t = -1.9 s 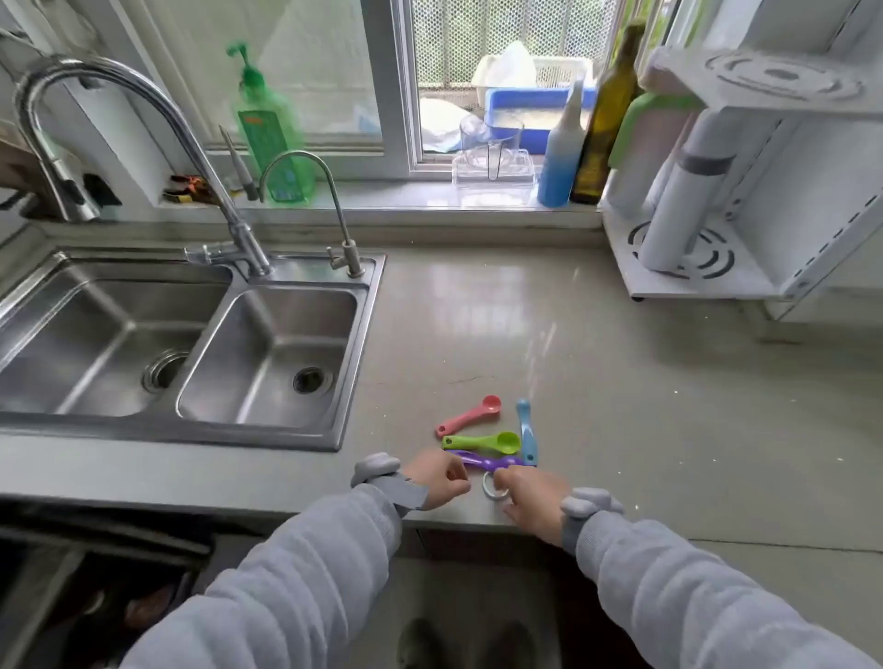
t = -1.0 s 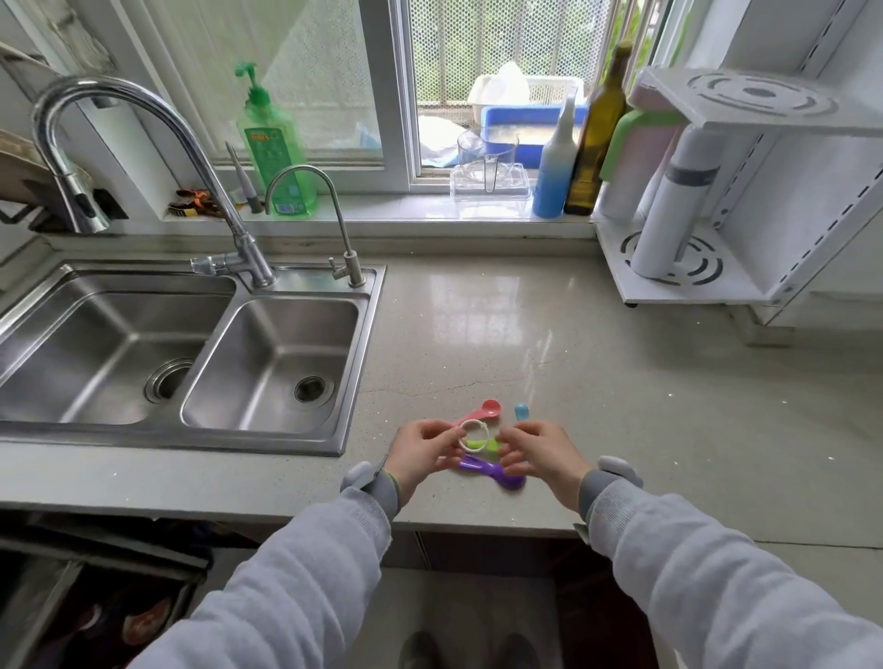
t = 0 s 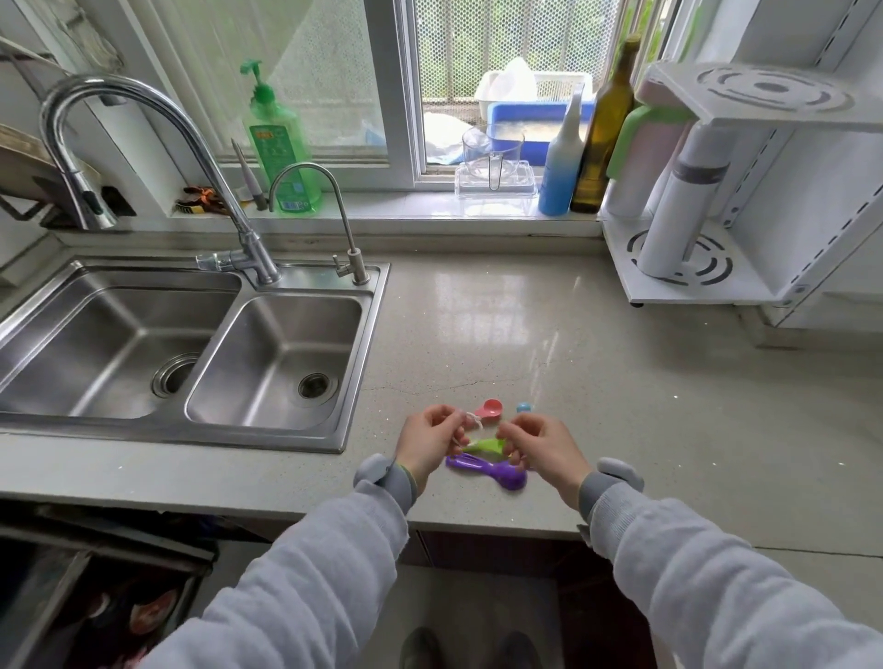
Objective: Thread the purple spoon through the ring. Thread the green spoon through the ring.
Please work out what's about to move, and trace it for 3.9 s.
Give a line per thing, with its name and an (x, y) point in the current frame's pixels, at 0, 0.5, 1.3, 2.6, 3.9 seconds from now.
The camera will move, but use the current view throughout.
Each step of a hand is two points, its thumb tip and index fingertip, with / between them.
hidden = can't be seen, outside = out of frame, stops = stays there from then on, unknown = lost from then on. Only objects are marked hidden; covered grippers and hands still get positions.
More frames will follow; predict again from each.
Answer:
small white ring: (470, 425) (431, 424) (446, 408) (460, 387) (429, 411)
purple measuring spoon: (490, 469) (464, 460) (488, 415) (482, 406) (405, 458)
green measuring spoon: (486, 447) (486, 447) (486, 447) (486, 447) (457, 440)
left hand: (463, 415)/(473, 423) (428, 412)/(436, 416) (442, 394)/(447, 401) (452, 372)/(457, 379) (424, 397)/(428, 404)
right hand: (499, 428)/(495, 437) (475, 453)/(472, 455) (492, 424)/(481, 417) (481, 410)/(486, 420) (463, 434)/(444, 431)

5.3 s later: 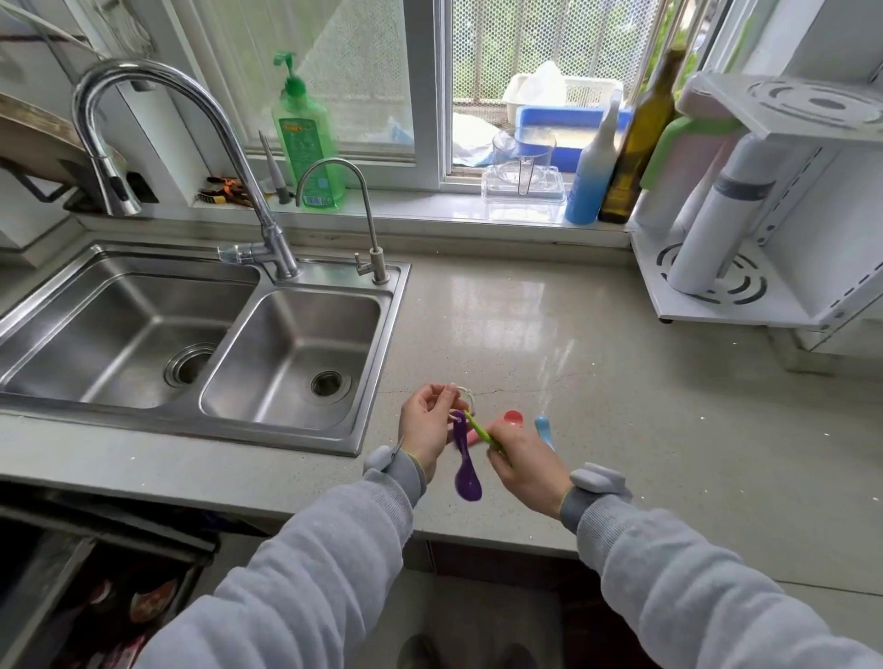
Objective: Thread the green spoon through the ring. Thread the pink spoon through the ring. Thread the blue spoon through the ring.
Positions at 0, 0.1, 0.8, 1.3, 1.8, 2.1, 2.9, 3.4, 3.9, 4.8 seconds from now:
small white ring: (459, 401) (455, 398) (421, 416) (451, 402) (474, 397) (471, 400) (491, 400) (493, 406) (487, 409) (493, 396)
purple measuring spoon: (465, 461) (455, 454) (405, 474) (429, 466) (443, 472) (451, 476) (478, 459) (482, 462) (466, 463) (472, 476)
green measuring spoon: (481, 432) (474, 441) (418, 463) (444, 451) (460, 456) (467, 462) (492, 453) (494, 456) (475, 456) (483, 459)
pink measuring spoon: (497, 426) (497, 426) (455, 445) (472, 413) (496, 430) (487, 416) (512, 444) (524, 433) (507, 443) (506, 460)
blue measuring spoon: (545, 432) (545, 432) (545, 432) (545, 432) (545, 432) (545, 432) (550, 451) (550, 453) (532, 417) (504, 405)
left hand: (452, 387)/(460, 395) (447, 384)/(455, 391) (418, 401)/(421, 411) (445, 386)/(452, 394) (466, 379)/(470, 391) (463, 386)/(470, 395) (486, 386)/(495, 395) (487, 391)/(496, 400) (483, 392)/(490, 402) (487, 382)/(491, 393)
right hand: (485, 443)/(483, 447) (471, 448)/(471, 454) (484, 448)/(469, 441) (475, 416)/(467, 430) (476, 397)/(473, 424) (474, 398)/(464, 418) (548, 417)/(550, 428) (562, 458)/(537, 443) (526, 429)/(515, 427) (498, 397)/(493, 419)

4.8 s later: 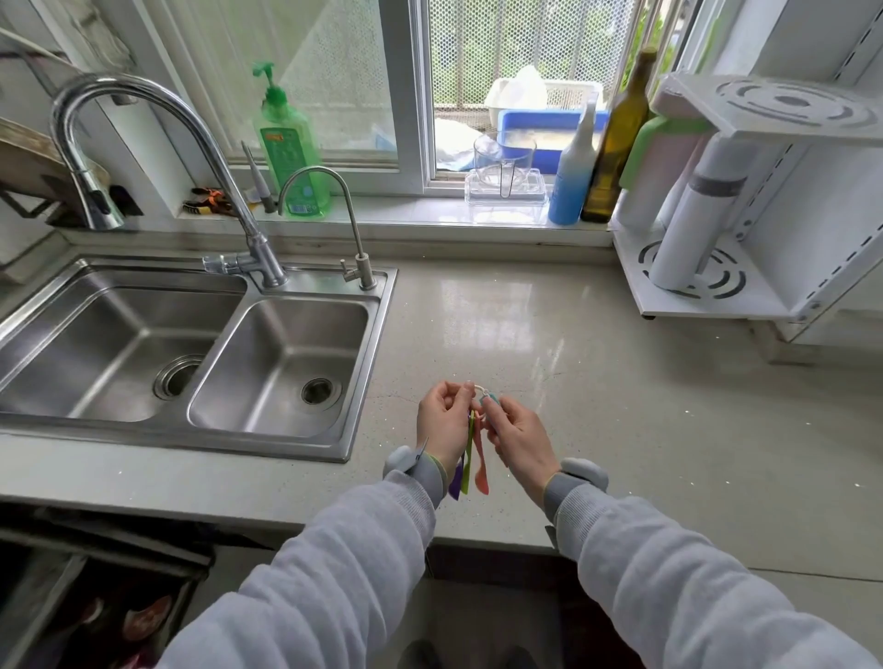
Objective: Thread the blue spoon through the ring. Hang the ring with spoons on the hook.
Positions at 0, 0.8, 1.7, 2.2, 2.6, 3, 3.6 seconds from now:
small white ring: (477, 396) (468, 387) (485, 384) (491, 382) (491, 365) (637, 235) outside
purple measuring spoon: (458, 476) (460, 455) (467, 422) (484, 426) (476, 418) (594, 290) outside
green measuring spoon: (468, 458) (471, 444) (477, 424) (494, 425) (486, 414) (606, 287) outside
pink measuring spoon: (480, 457) (479, 444) (486, 425) (500, 422) (494, 414) (618, 288) outside
blue measuring spoon: (488, 404) (484, 439) (494, 420) (506, 415) (501, 404) (634, 283) outside
left hand: (471, 382)/(476, 393) (460, 376)/(467, 382) (477, 374)/(482, 371) (489, 364)/(492, 371) (490, 342)/(493, 346) (632, 230)/(626, 227) outside
right hand: (482, 397)/(478, 419) (481, 390)/(485, 411) (493, 380)/(492, 382) (498, 372)/(499, 375) (496, 355)/(497, 359) (648, 237)/(644, 239) outside

